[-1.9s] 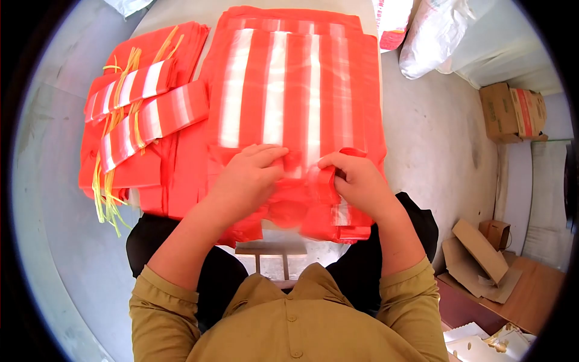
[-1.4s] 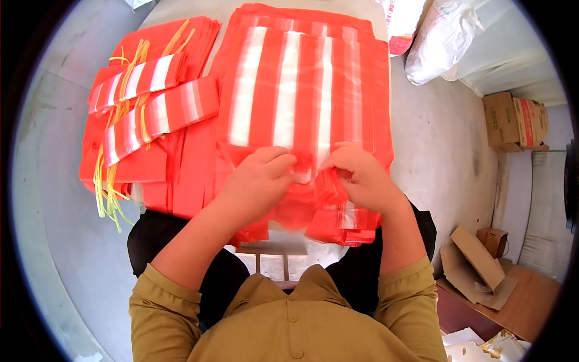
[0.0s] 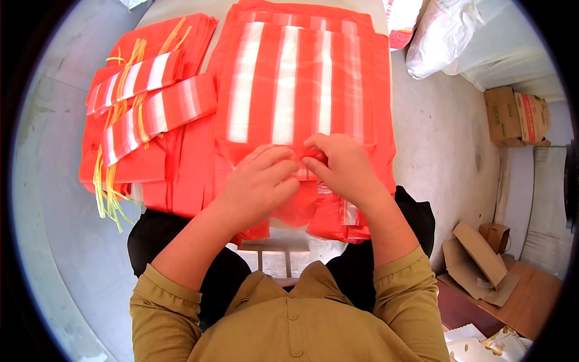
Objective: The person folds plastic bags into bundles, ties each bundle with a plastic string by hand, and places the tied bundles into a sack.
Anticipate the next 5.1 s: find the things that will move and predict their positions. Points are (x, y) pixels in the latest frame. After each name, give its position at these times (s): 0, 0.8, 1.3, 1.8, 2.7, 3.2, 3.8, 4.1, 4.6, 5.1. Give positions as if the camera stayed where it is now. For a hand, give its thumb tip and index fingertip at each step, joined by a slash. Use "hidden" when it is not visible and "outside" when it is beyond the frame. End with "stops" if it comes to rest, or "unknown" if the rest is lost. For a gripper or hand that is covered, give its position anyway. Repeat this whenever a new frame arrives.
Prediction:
red and white striped plastic bag bundle: (299, 94) (299, 93) (297, 91) (296, 83) (295, 127) (295, 124) (298, 124) (298, 124) (299, 120) (300, 140)
left hand: (285, 187)/(289, 182) (289, 158)/(287, 151) (275, 161)/(288, 143) (231, 141)/(244, 122) (238, 174)/(234, 174) (239, 158)/(228, 169) (228, 164)/(219, 155) (231, 190)/(231, 169) (219, 181)/(233, 153) (218, 167)/(219, 160)
right hand: (308, 159)/(310, 146) (314, 179)/(305, 164) (317, 166)/(305, 146) (333, 143)/(318, 123) (325, 163)/(338, 166) (352, 158)/(352, 141) (367, 163)/(363, 164) (364, 181)/(362, 164) (376, 174)/(361, 157) (381, 168)/(378, 163)

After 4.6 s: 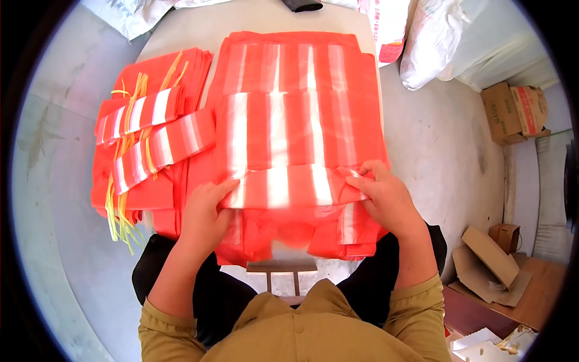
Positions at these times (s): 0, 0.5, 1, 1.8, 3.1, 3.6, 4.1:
red and white striped plastic bag bundle: (291, 149) (292, 169) (294, 172) (292, 171) (289, 169) (290, 183) (295, 168)
left hand: (222, 209)/(234, 184) (220, 197)/(221, 190) (226, 171)/(222, 174) (262, 206)/(278, 181) (230, 203)/(249, 170) (223, 196)/(226, 178) (271, 188)/(285, 165)
right hand: (368, 193)/(352, 179) (372, 188)/(369, 183) (358, 160)/(360, 160) (331, 201)/(317, 174) (340, 196)/(327, 165) (363, 183)/(357, 169) (308, 186)/(293, 161)

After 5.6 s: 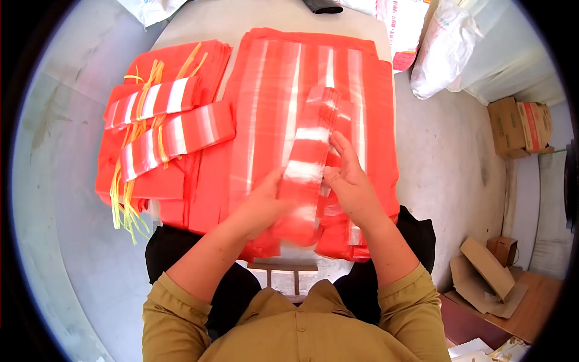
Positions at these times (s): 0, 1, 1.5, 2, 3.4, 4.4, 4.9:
red and white striped plastic bag bundle: (308, 165) (313, 161) (319, 167) (317, 176) (313, 165) (312, 172) (312, 172)
tied striped bag bundle: (175, 136) (175, 136) (175, 136) (175, 136) (147, 136) (461, 253) (400, 275)
left hand: (299, 203)/(295, 172) (301, 217)/(310, 180) (298, 216)/(306, 179) (281, 256)/(293, 194) (126, 173)/(132, 153) (261, 173)/(264, 144) (263, 176)/(271, 150)
right hand: (325, 169)/(335, 135) (308, 128)/(309, 92) (333, 159)/(357, 131) (304, 186)/(335, 148) (298, 187)/(315, 144) (464, 271)/(480, 244) (402, 283)/(411, 271)

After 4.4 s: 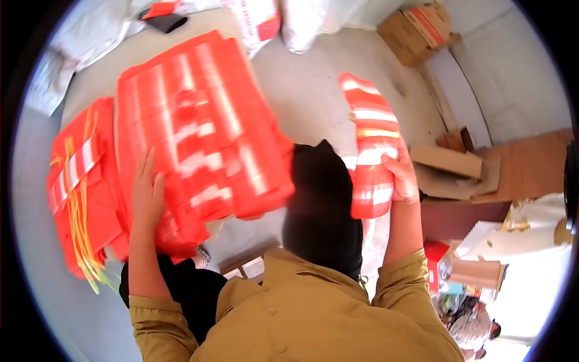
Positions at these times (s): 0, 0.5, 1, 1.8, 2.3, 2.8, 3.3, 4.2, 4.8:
tied striped bag bundle: (374, 147) (353, 207) (355, 206) (355, 191) hidden hidden hidden hidden hidden
tied striped bag bundle: (74, 174) (74, 174) (74, 174) (74, 174) (74, 174) (74, 174) (74, 174) (79, 188) (81, 179)
left hand: (160, 175)/(152, 153) (165, 178)/(161, 156) (166, 178)/(163, 155) (167, 181)/(162, 158) (118, 176)/(108, 165) (87, 209)/(81, 205) (84, 180)/(84, 171) (84, 189)/(84, 199) (84, 186)/(80, 189)
right hand: (382, 157)/(386, 127) (358, 212)/(363, 198) (349, 211)/(361, 197) (354, 201)/(361, 195) (332, 135)/(342, 107) (301, 140)/(298, 113) (299, 138)/(295, 116) (305, 137)/(297, 118) (303, 137)/(298, 123)

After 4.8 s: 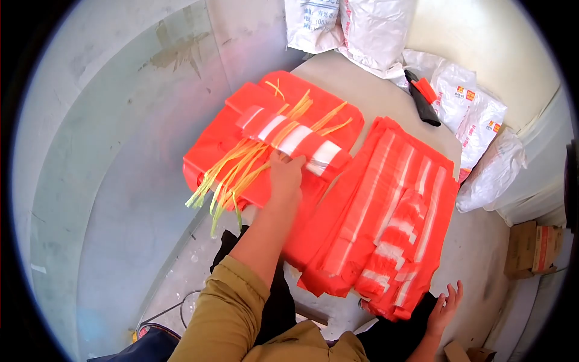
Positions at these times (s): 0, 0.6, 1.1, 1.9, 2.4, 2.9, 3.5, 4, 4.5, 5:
red and white striped plastic bag bundle: (394, 243) (394, 243) (394, 243) (394, 243) (394, 243) (394, 243) (392, 246) (393, 245) (394, 246) (399, 255)
tied striped bag bundle: (291, 138) (409, 212) (462, 333) (391, 344) (405, 340) hidden hidden hidden hidden hidden
left hand: (304, 157)/(288, 145) (388, 243)/(397, 204) (373, 211)/(375, 191) (347, 203)/(348, 186) (343, 204)/(345, 189) (350, 201)/(352, 191) (368, 263)/(376, 258) (364, 277)/(370, 272) (313, 180)/(314, 176) (274, 159)/(270, 157)
right hand: (445, 296)/(450, 286) (437, 273)/(429, 255) (460, 345)/(469, 328) (386, 351)/(394, 348) (389, 348)/(395, 345) (448, 297)/(460, 282) (404, 252)/(420, 238) (392, 244)/(424, 227) (392, 244)/(428, 223) (405, 247)/(429, 234)

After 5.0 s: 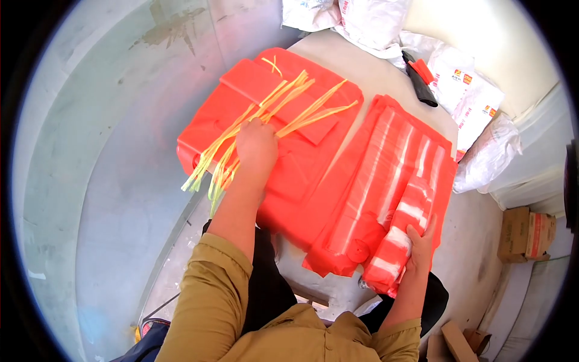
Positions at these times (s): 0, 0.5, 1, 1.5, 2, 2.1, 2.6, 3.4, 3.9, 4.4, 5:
red and white striped plastic bag bundle: (402, 233) (408, 238) (385, 217) (367, 211) (377, 212) (379, 212) (385, 215) (402, 224) stops
yellow plastic string: (267, 138) (327, 149) (374, 194) (365, 193) (406, 226) (413, 225) (422, 216) (402, 208) (405, 217) (408, 211) (409, 224)
left hand: (274, 136)/(269, 134) (328, 143)/(329, 143) (393, 197)/(393, 200) (374, 201)/(369, 184) (384, 207)/(378, 186) (386, 210)/(381, 189) (380, 195)/(377, 194) (389, 222)/(393, 219) (406, 219)/(411, 210) (407, 216)/(401, 214) (404, 220)/(402, 217)
right hand: (409, 226)/(431, 213) (424, 225)/(416, 214) (401, 211)/(420, 195) (405, 215)/(406, 205) (418, 238)/(418, 239) (424, 230)/(419, 234) (436, 219)/(427, 213) (410, 223)/(411, 216) (405, 221)/(406, 219) (409, 223)/(411, 212) (413, 227)/(413, 223)

